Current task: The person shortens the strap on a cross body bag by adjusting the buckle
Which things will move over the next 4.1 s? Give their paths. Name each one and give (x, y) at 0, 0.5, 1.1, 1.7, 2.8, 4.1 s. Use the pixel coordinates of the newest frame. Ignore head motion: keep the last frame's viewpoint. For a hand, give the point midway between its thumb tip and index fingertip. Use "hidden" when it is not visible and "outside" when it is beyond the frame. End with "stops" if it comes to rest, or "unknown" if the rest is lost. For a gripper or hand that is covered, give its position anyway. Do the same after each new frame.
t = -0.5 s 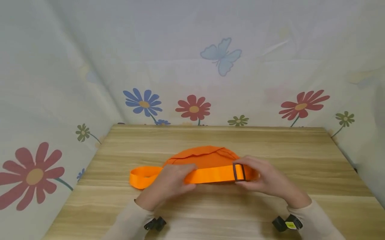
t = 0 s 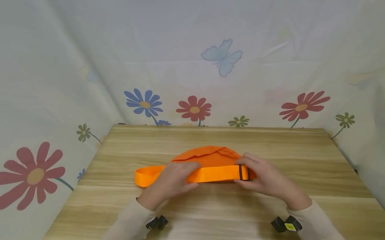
orange cross body bag: (205, 162) (208, 161) (211, 160) (212, 159) (220, 157) (220, 157)
left hand: (197, 174) (189, 174) (182, 172) (174, 172) (155, 172) (158, 173)
right hand: (230, 173) (238, 171) (250, 169) (261, 168) (273, 168) (277, 167)

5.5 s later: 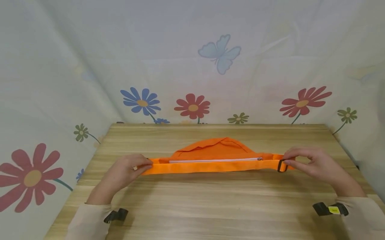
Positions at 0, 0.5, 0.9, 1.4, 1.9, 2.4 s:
left hand: (149, 166) (152, 173) (153, 176) (155, 173) (153, 176) (154, 176)
right hand: (278, 162) (271, 171) (269, 173) stops

